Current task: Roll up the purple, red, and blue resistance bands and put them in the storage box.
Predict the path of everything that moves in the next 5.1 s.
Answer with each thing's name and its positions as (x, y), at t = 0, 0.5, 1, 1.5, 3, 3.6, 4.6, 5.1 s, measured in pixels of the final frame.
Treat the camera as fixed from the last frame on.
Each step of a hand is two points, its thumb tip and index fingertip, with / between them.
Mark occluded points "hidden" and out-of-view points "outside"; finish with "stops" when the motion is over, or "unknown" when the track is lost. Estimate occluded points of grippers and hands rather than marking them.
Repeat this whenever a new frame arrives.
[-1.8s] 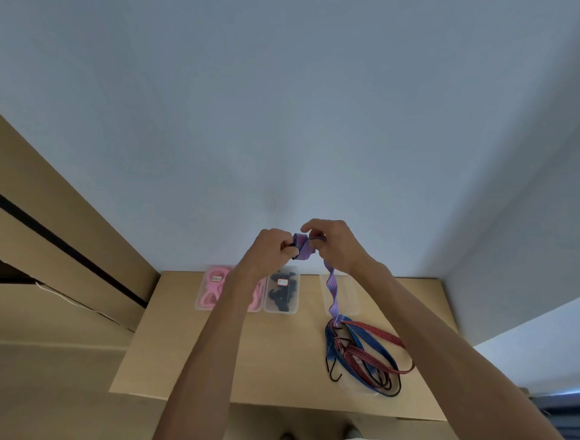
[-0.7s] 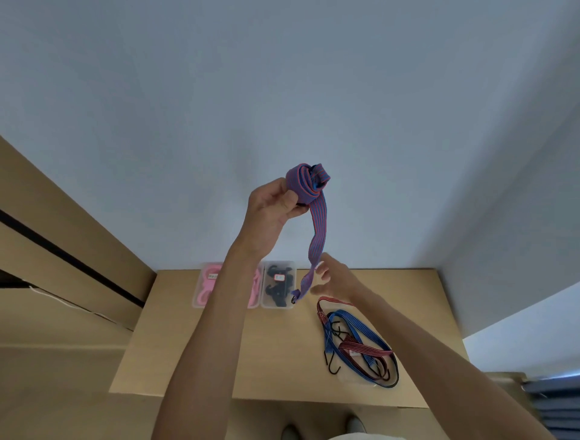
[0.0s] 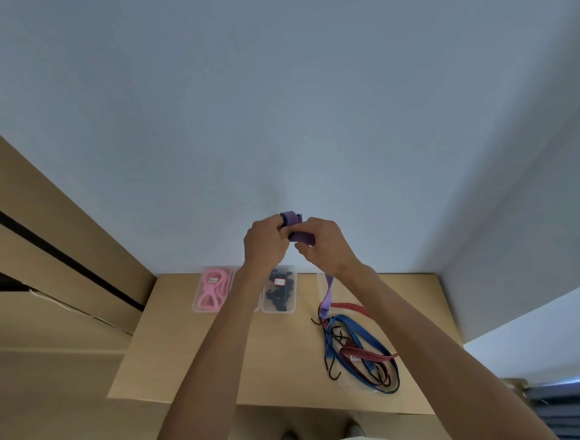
purple striped resistance band: (294, 223) (312, 246) (318, 230) (318, 230) (313, 234) (282, 227) (315, 246) (325, 256)
left hand: (285, 227)/(286, 233) (298, 247)/(296, 257) (301, 231)/(302, 244) (307, 236)/(306, 247) (303, 240)/(311, 246) (273, 234)/(274, 243) (302, 251)/(313, 252) (320, 260)/(330, 266)
right hand: (303, 242)/(291, 237) (317, 226)/(309, 225) (324, 209)/(318, 207) (320, 225)/(309, 225) (319, 241)/(306, 237) (304, 250)/(299, 244) (316, 220)/(315, 219) (324, 213)/(328, 222)

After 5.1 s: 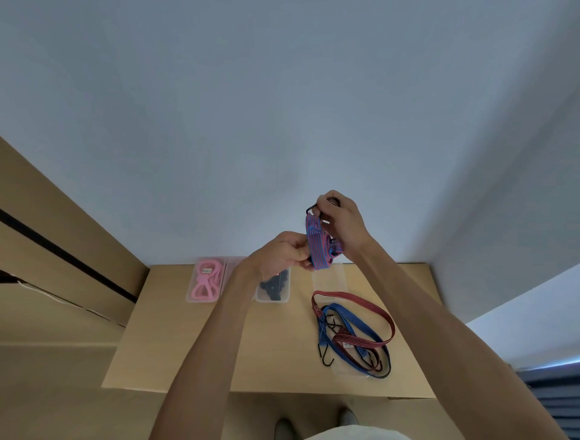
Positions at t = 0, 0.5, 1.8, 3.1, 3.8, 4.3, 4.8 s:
purple striped resistance band: (319, 243) (322, 225) (278, 222) (296, 219) (297, 223) (298, 224) (305, 228)
left hand: (314, 248)/(323, 254) (314, 233)/(327, 232) (267, 231)/(266, 239) (283, 233)/(289, 236) (291, 235)/(295, 242) (290, 236)/(289, 242) (301, 235)/(293, 230)
right hand: (318, 201)/(322, 210) (343, 213)/(342, 218) (305, 231)/(298, 226) (293, 225)/(301, 212) (305, 220)/(300, 226) (302, 218)/(303, 210) (307, 226)/(311, 219)

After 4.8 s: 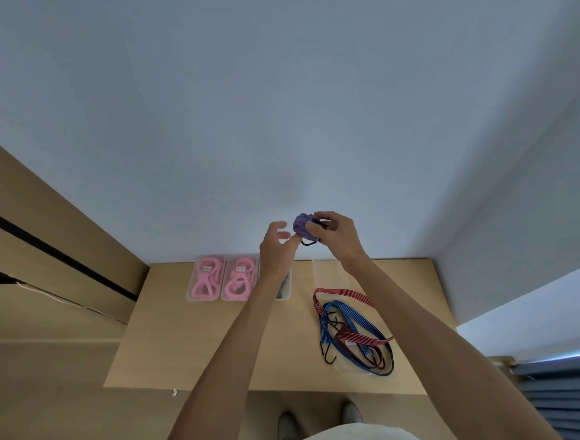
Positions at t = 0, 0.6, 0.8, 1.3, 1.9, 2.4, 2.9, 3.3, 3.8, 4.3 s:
purple striped resistance band: (305, 227) (336, 245) (338, 253) (338, 265) (327, 265) (323, 269) stops
red striped resistance band: (358, 337) (358, 337) (358, 337) (358, 337) (358, 337) (358, 337) (358, 337) (358, 337) (333, 302) (341, 278)
left hand: (302, 234)/(294, 228) (328, 250)/(321, 233) (341, 264)/(333, 243) (335, 272)/(335, 264) (322, 269)/(322, 267) (316, 266)/(315, 264) (315, 268)/(315, 263) (312, 273)/(311, 275) (322, 299)/(322, 294) (340, 280)/(345, 277)
right hand: (308, 224)/(312, 217) (345, 241)/(348, 235) (348, 249)/(352, 241) (345, 267)/(343, 255) (331, 265)/(332, 260) (332, 275)/(330, 263) (327, 276)/(330, 267) (337, 270)/(336, 266) (353, 292)/(347, 285) (351, 285)/(345, 281)

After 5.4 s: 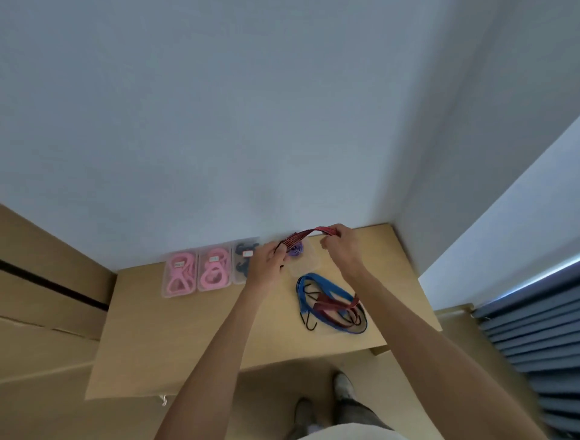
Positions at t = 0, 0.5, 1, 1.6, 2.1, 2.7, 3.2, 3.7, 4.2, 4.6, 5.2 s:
red striped resistance band: (308, 233) (286, 228) (324, 271) (311, 222) (267, 224) (293, 212) (293, 230) (311, 227) (311, 229) (285, 221) (315, 230)
left hand: (283, 248)/(288, 255) (261, 246)/(270, 252) (278, 252)/(283, 265) (300, 233)/(311, 234) (254, 230)/(263, 233) (284, 219)/(291, 223) (276, 237)/(279, 245) (298, 234)/(305, 241) (300, 234)/(307, 235) (272, 226)/(280, 232) (294, 234)/(296, 245)
right hand: (329, 242)/(322, 237) (300, 226)/(303, 226) (298, 250)/(299, 255) (318, 215)/(308, 213) (280, 231)/(282, 234) (298, 207)/(291, 215) (289, 228)/(285, 227) (304, 208)/(301, 210) (298, 205)/(304, 230) (306, 234)/(303, 250) (315, 210)/(313, 215)

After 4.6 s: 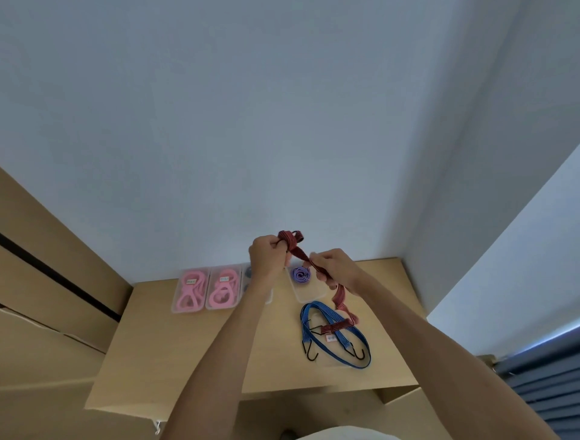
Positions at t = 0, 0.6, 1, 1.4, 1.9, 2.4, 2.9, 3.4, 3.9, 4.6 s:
red striped resistance band: (293, 242) (319, 253) (301, 241) (296, 249) (292, 253) (313, 262) (313, 244) (279, 233) (300, 242) (297, 249)
left hand: (280, 247)/(287, 253) (300, 255)/(300, 265) (287, 246)/(294, 254) (283, 260)/(290, 262) (279, 258)/(284, 270) (295, 260)/(300, 268) (299, 243)/(306, 248) (265, 237)/(271, 244) (288, 244)/(293, 248) (280, 248)/(281, 258)
right hand: (311, 255)/(308, 272) (321, 234)/(318, 238) (310, 251)/(308, 262) (307, 266)/(312, 276) (304, 274)/(311, 280) (302, 242)/(305, 243) (311, 225)/(302, 240) (286, 255)/(292, 259) (297, 259)/(299, 269) (291, 231)/(291, 236)

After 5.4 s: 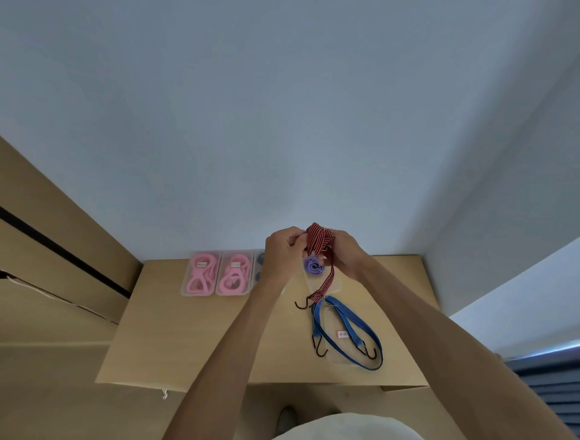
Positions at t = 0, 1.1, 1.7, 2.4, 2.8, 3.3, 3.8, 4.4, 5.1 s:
red striped resistance band: (319, 240) (312, 247) (335, 237) (310, 220) (303, 216) (310, 213) (298, 199) (306, 226) (302, 229)
left hand: (303, 235)/(309, 240) (296, 243)/(296, 255) (325, 239)/(333, 243) (298, 230)/(305, 233) (292, 227)/(300, 232) (292, 223)/(300, 227) (291, 214)/(296, 216) (285, 233)/(288, 239) (283, 232)/(289, 237)
right hand: (320, 236)/(308, 244) (310, 234)/(308, 235) (326, 219)/(320, 230) (317, 243)/(313, 242) (314, 229)/(314, 218) (323, 204)/(316, 205) (307, 232)/(309, 242) (320, 208)/(322, 204) (303, 229)/(312, 220)

